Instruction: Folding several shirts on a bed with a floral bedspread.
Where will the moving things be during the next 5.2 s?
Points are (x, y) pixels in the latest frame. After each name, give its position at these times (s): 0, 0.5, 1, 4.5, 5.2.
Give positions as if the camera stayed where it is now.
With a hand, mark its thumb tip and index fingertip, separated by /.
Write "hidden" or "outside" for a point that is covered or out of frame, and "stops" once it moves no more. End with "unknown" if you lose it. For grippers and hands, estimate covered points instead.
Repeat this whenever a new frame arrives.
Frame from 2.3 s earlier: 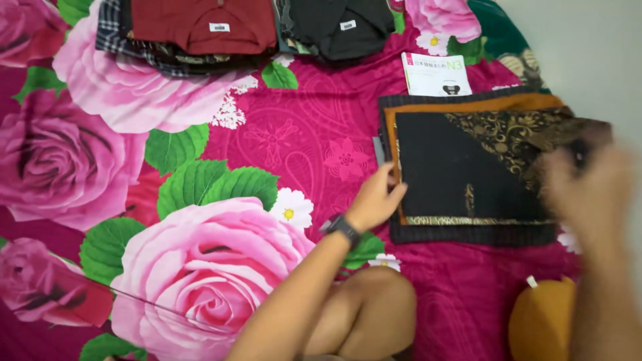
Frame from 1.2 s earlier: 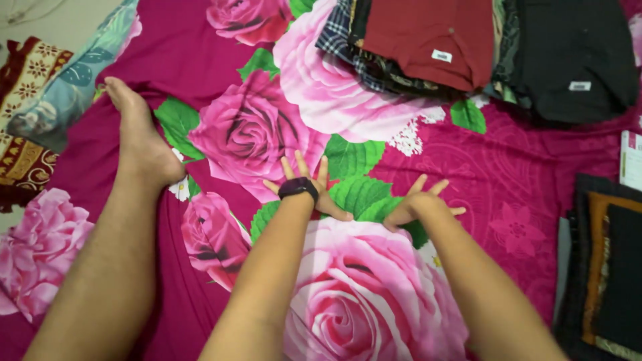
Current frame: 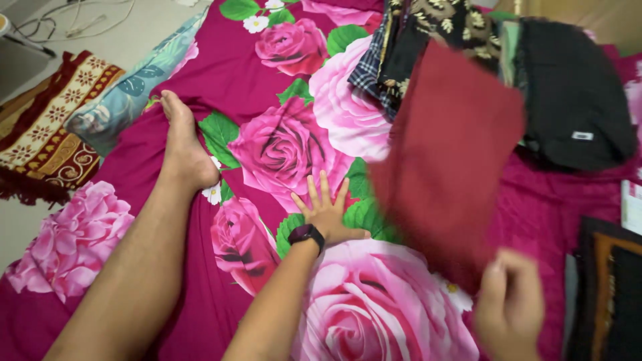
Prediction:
dark red shirt: (449, 160) (421, 252) (411, 298) outside (392, 259)
left hand: (368, 241)/(344, 180) (370, 267)/(377, 246) outside (200, 263)/(204, 253) (245, 121)/(229, 97)
right hand: (496, 269)/(497, 258) (492, 360)/(482, 348) outside unknown

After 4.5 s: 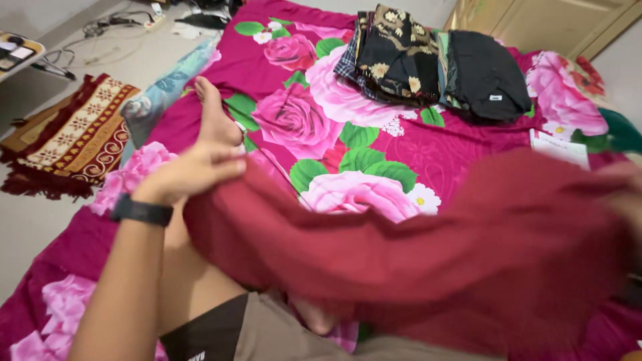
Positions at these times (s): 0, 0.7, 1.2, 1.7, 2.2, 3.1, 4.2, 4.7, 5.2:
dark red shirt: (421, 266) (368, 208) (363, 214) (358, 215) (354, 209) (356, 203) (361, 232) (352, 238) (356, 227)
left hand: (239, 173)/(240, 172) (256, 107)/(245, 92) (253, 221)/(236, 202) (240, 217)/(230, 194) (236, 200)/(216, 182) (229, 205)/(234, 205) (219, 206)/(225, 204) (219, 232)/(219, 219) (281, 224)/(280, 206)

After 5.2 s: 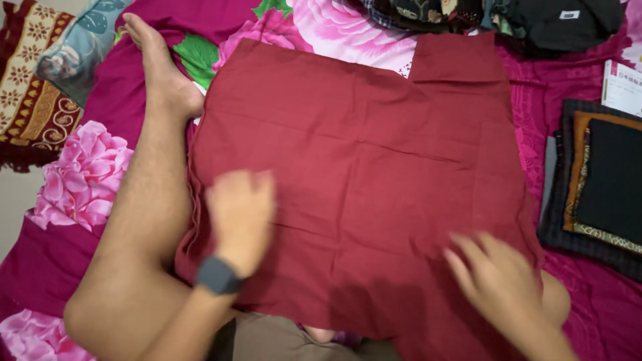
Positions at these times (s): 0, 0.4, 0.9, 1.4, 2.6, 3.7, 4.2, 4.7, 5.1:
left hand: (269, 205)/(265, 181) (379, 222)/(378, 191) (348, 196)/(349, 185) (347, 189)/(343, 175) (232, 63)/(138, 22) (389, 149)/(389, 148) (207, 84)/(208, 84) (199, 118)/(186, 91) (378, 164)/(380, 137)
right hand: (450, 261)/(460, 244) (384, 183)/(398, 156) (384, 182)/(398, 157) (386, 180)/(399, 157) (388, 181)/(400, 156) (389, 182)/(400, 159) (387, 182)/(399, 159) (389, 181)/(400, 158) (393, 174)/(406, 148)

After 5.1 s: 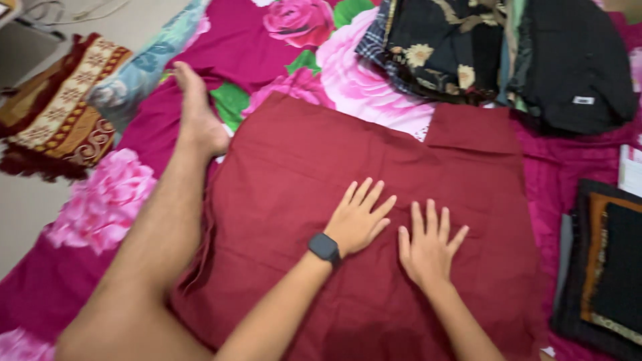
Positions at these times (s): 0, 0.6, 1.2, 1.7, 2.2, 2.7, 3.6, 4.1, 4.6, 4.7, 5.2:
left hand: (386, 221)/(391, 195) (325, 142)/(320, 115) (377, 166)/(384, 143) (350, 148)/(349, 120) (310, 157)/(307, 131) (365, 243)/(371, 216) (336, 270)/(340, 242) (283, 254)/(279, 225) stops
right hand: (401, 232)/(416, 207) (470, 176)/(486, 157) (387, 184)/(398, 160) (430, 179)/(459, 158) (456, 204)/(471, 183) (365, 249)/(382, 219) (357, 286)/(376, 253) (427, 283)/(459, 263) (423, 283)/(453, 261) stops

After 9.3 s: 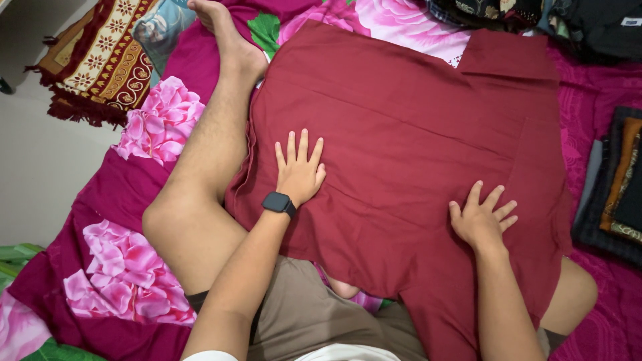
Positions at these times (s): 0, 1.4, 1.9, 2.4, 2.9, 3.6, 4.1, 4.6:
left hand: (323, 167)/(320, 140) (300, 184)/(305, 153) (272, 201)/(292, 178) (266, 211)/(292, 182) (330, 155)/(328, 153) (357, 71)/(354, 46) (343, 41)/(351, 21) (328, 39)/(331, 34)
right hand: (452, 203)/(481, 184) (467, 259)/(477, 235) (473, 354)/(465, 327) outside/(467, 325) (468, 289)/(468, 255) (457, 105)/(468, 82) (543, 58)/(580, 52) (616, 73)/(610, 59)

